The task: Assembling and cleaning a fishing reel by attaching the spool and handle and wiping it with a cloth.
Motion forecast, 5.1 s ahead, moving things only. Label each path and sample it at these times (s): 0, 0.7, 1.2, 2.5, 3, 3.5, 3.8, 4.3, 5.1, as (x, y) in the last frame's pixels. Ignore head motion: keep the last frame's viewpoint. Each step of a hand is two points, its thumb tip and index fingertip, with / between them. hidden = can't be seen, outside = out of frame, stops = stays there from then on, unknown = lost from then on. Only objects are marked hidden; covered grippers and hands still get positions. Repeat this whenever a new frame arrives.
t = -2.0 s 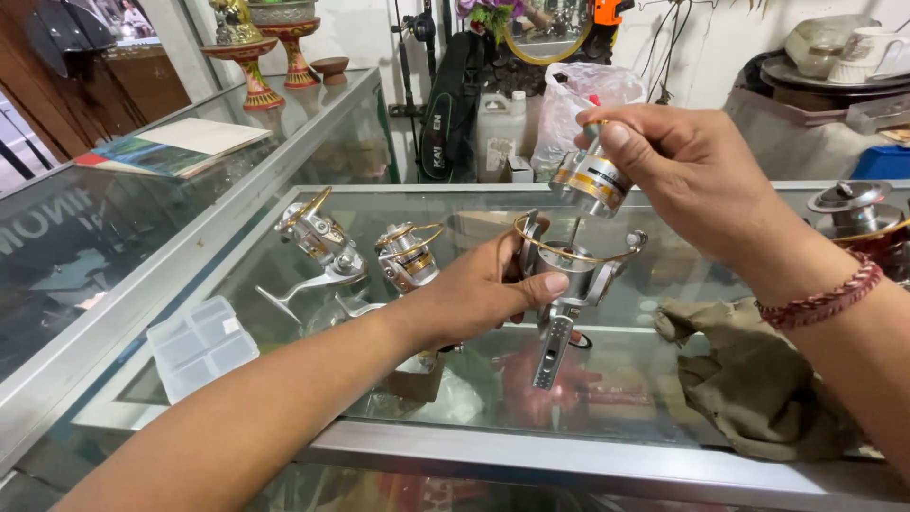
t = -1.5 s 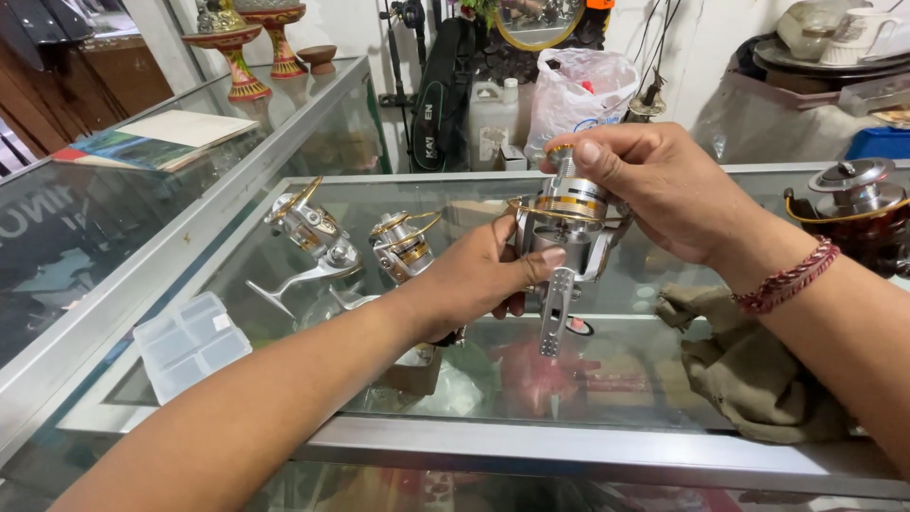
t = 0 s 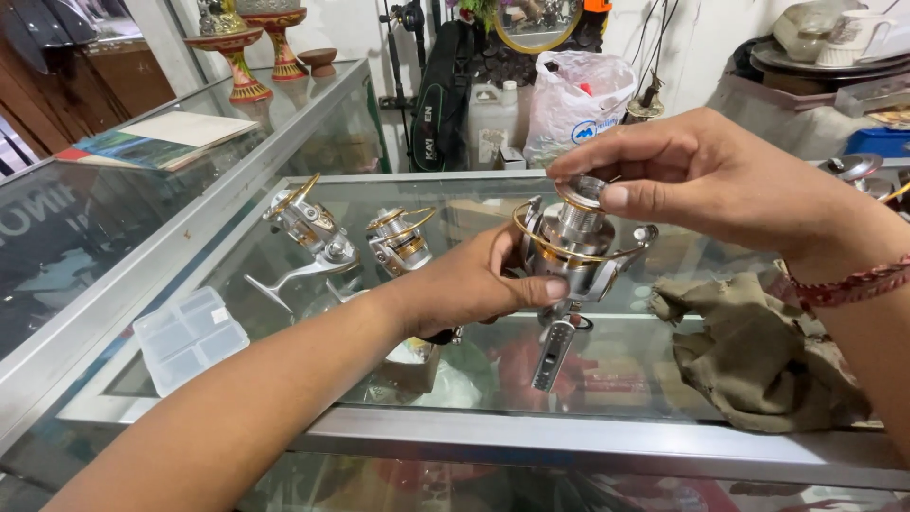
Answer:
round drag knob cap: (580, 321) (580, 321) (580, 321) (580, 321) (580, 321) (580, 321) (580, 321) (580, 315) (605, 178)
left hand: (566, 288)/(571, 245) (573, 308)/(576, 223) (564, 306)/(573, 214) (559, 310)/(581, 236) (559, 302)/(574, 243) (568, 305)/(581, 257) (566, 304)/(583, 236) (559, 301)/(569, 224) (568, 295)/(578, 241)
right hand: (599, 203)/(553, 179) (584, 214)/(565, 194) (601, 212)/(574, 200) (640, 162)/(624, 191) (604, 234)/(539, 212) (595, 267)/(540, 222) (611, 147)/(608, 179) (575, 338)/(573, 316) (599, 188)/(587, 188)

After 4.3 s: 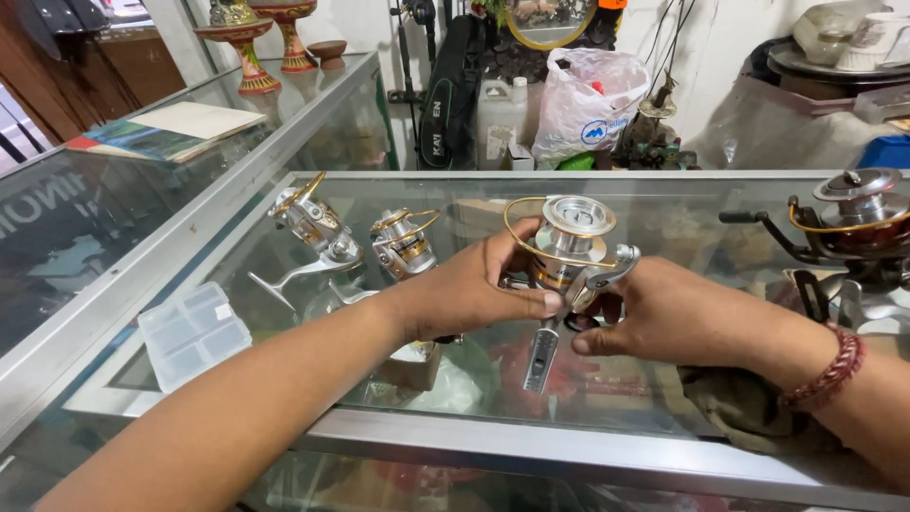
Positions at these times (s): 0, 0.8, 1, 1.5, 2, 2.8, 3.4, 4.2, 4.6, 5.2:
round drag knob cap: (580, 323) (609, 188) (590, 214) (582, 212) (582, 214) (581, 213) (578, 210) (584, 215) stops
left hand: (559, 310)/(572, 230) (568, 306)/(580, 249) (568, 307)/(580, 245) (567, 296)/(576, 249) (570, 296)/(575, 251) (568, 295)/(576, 251) (567, 292)/(580, 246) (571, 295)/(579, 256) (574, 300)/(585, 249) (576, 295)/(584, 258)
right hand: (575, 344)/(574, 322) (603, 197)/(591, 196) (597, 220)/(569, 204) (591, 196)/(586, 206) (588, 203)/(585, 209) (585, 195)/(571, 197) (597, 196)/(566, 199) (592, 210)/(586, 214) (587, 193)/(609, 208) (606, 212)/(592, 215)

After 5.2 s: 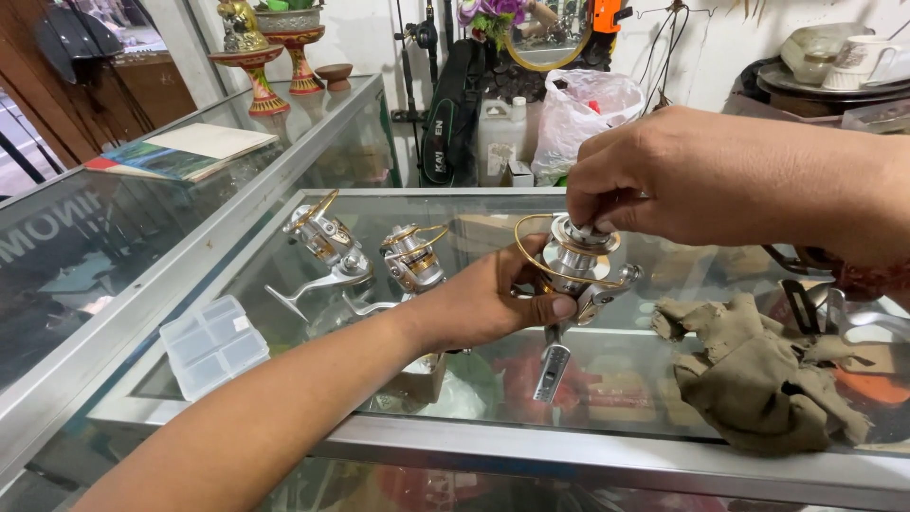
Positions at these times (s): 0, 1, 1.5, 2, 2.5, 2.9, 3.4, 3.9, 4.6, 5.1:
right hand: (604, 227)/(591, 229) (603, 243)/(577, 225) (593, 219)/(579, 215) (609, 224)/(579, 215) (601, 233)/(573, 224) (589, 222)/(586, 234) (606, 204)/(574, 214) (554, 207)/(587, 224) (572, 231)/(604, 239) (597, 243)/(589, 239)

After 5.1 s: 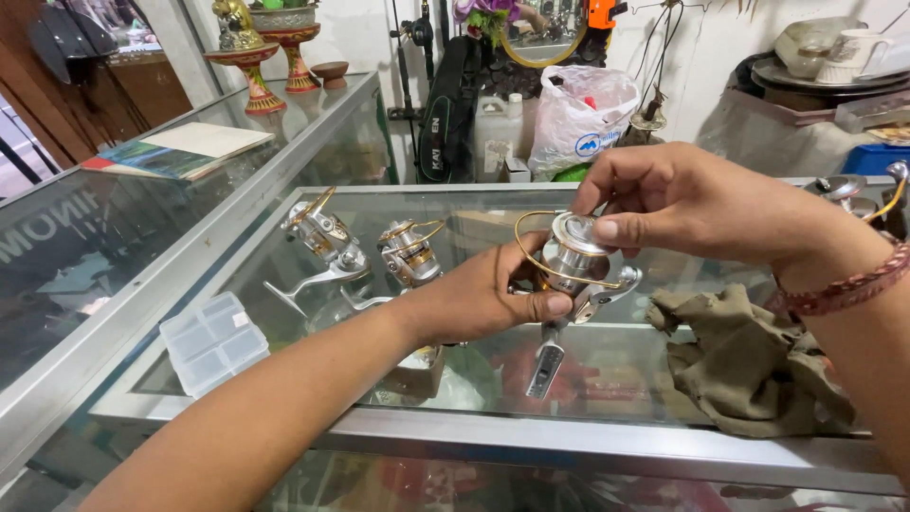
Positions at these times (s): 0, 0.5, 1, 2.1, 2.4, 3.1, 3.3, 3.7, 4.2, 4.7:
left hand: (572, 305)/(585, 255) (570, 306)/(583, 259) (569, 306)/(587, 250) (570, 297)/(576, 264) (572, 306)/(580, 262) (569, 306)/(585, 265) (571, 306)/(583, 265) (570, 306)/(584, 262) (585, 319)/(587, 210) (606, 325)/(590, 241)
right hand: (592, 236)/(585, 232) (593, 239)/(583, 232) (590, 241)/(582, 233) (570, 230)/(582, 229) (596, 228)/(577, 233) (557, 198)/(634, 228) (607, 213)/(577, 215) (595, 220)/(566, 211) (578, 246)/(561, 231) (582, 225)/(650, 238)

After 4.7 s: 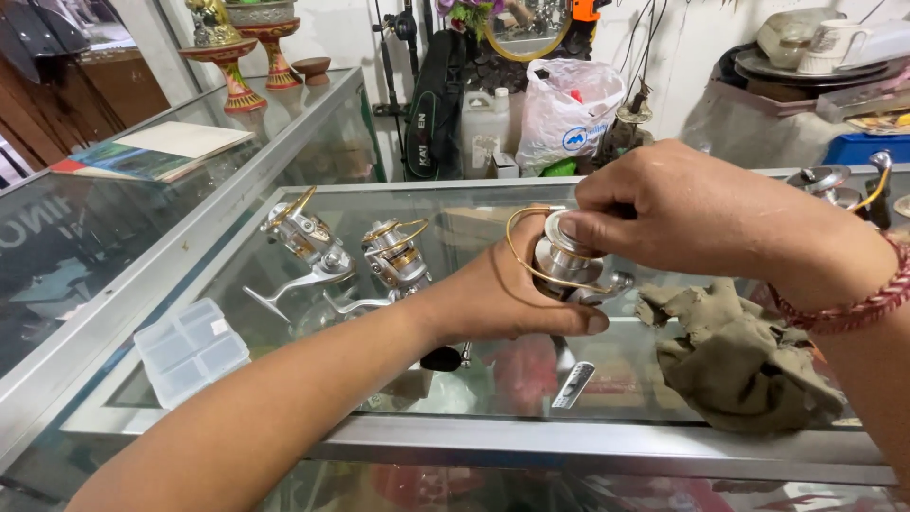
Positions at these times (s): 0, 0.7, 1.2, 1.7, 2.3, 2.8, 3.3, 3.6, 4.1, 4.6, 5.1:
silver spinning reel body with gold bail: (563, 292) (536, 289) (530, 297) stops
silver and gold reel spool: (567, 253) (552, 259) (550, 270) stops
round drag knob cap: (576, 228) (578, 237) (579, 256) (582, 259) (582, 261) (582, 263) stops
left hand: (597, 325)/(579, 239) (577, 324)/(558, 241) (551, 342)/(561, 267) (556, 343)/(572, 268) (556, 346)/(570, 266) (553, 346)/(570, 268) (553, 345)/(572, 265) (550, 344)/(567, 265) (553, 346)/(567, 272) stops
right hand: (571, 222)/(640, 235) (595, 251)/(556, 225) (597, 262)/(574, 238) (596, 233)/(591, 242) (612, 273)/(587, 252) (611, 272)/(581, 257) (606, 276)/(582, 256) (583, 227)/(633, 268) (581, 233)/(628, 271) (585, 276)/(584, 260) (575, 242)/(626, 279)

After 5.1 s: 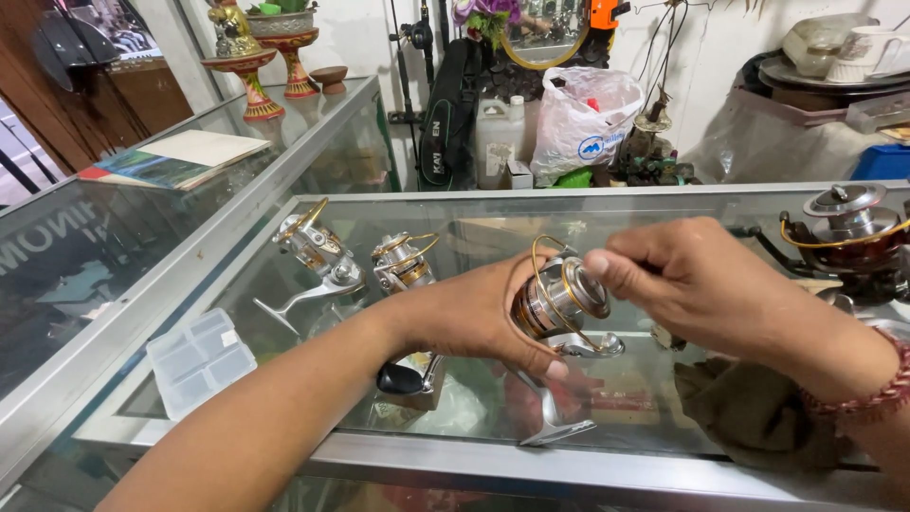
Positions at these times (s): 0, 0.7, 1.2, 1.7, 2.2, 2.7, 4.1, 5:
right hand: (588, 262)/(642, 300) (612, 302)/(595, 273) (611, 297)/(588, 270) (612, 298)/(589, 277) (611, 294)/(583, 271) (612, 298)/(589, 278) (604, 293)/(593, 277) (625, 284)/(585, 280)

